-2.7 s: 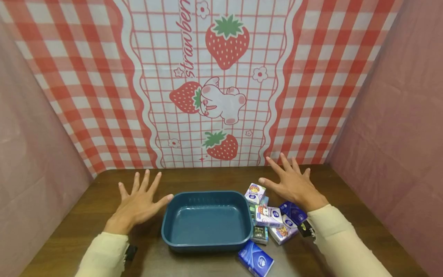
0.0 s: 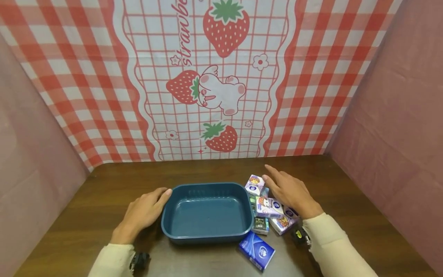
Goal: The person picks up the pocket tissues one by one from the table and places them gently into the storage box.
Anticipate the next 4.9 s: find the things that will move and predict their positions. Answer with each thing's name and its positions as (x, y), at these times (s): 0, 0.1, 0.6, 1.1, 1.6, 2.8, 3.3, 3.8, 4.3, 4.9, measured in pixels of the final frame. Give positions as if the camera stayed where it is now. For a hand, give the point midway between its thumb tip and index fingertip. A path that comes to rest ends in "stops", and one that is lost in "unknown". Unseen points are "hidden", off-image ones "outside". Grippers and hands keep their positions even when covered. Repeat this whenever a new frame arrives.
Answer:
dark blue pocket tissue pack: (290, 212) (290, 212) (290, 212) (290, 212) (290, 212) (290, 212) (290, 212) (275, 196) (277, 196) (281, 202)
left hand: (175, 188) (175, 189) (176, 191) (176, 193) (178, 198) (178, 197) stops
right hand: (268, 171) (268, 171) (267, 175) (273, 178) (276, 182) (282, 189) (285, 193) stops

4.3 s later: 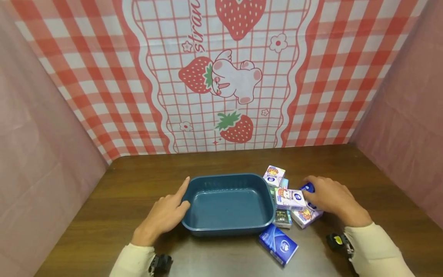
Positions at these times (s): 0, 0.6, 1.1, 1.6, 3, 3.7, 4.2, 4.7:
right hand: (305, 188) (305, 188) (305, 187) (305, 187) (304, 181) (306, 181) (306, 178) (307, 177)

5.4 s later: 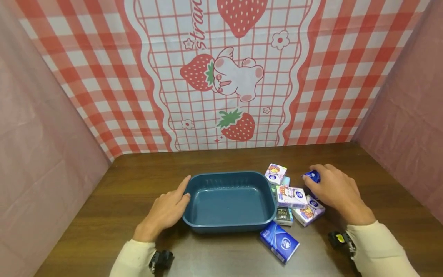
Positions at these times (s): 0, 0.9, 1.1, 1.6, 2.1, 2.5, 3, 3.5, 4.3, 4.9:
dark blue pocket tissue pack: (313, 178) (311, 179) (310, 179) (311, 179) (310, 179) (307, 178) (305, 179) (302, 178) (293, 180) (280, 186)
right hand: (310, 173) (309, 169) (308, 168) (309, 168) (309, 167) (306, 166) (304, 167) (301, 166) (292, 167) (279, 172)

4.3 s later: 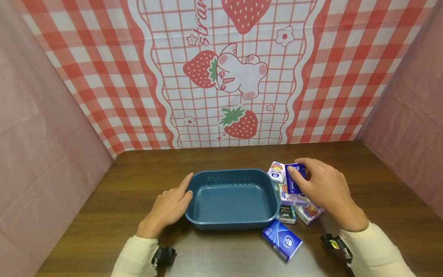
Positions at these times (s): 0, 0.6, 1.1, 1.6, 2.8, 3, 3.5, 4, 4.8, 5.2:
dark blue pocket tissue pack: (296, 178) (283, 184) (271, 187) (258, 190) (235, 198) (232, 201) (228, 205) (227, 206) (220, 211) (220, 211)
right hand: (295, 166) (282, 170) (271, 174) (256, 178) (233, 197) (229, 200) (225, 203) (225, 204) (232, 200) (236, 198)

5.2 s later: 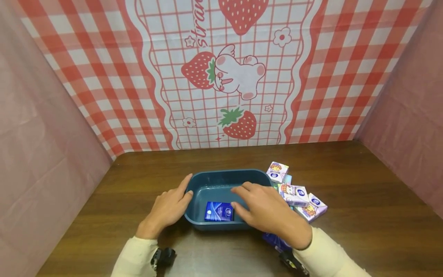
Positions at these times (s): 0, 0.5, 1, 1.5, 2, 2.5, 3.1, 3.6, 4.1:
right hand: (235, 198) (237, 198) (239, 197) (241, 195) (246, 193) (255, 187) (262, 182) (264, 180) (268, 179)

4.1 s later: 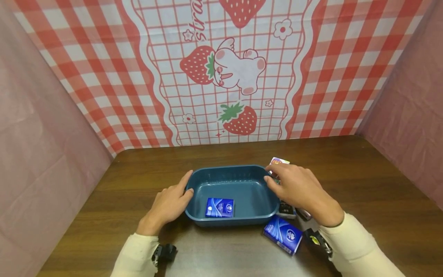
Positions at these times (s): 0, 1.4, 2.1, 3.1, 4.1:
right hand: (268, 175) (280, 175) (284, 176) (283, 181) (283, 188)

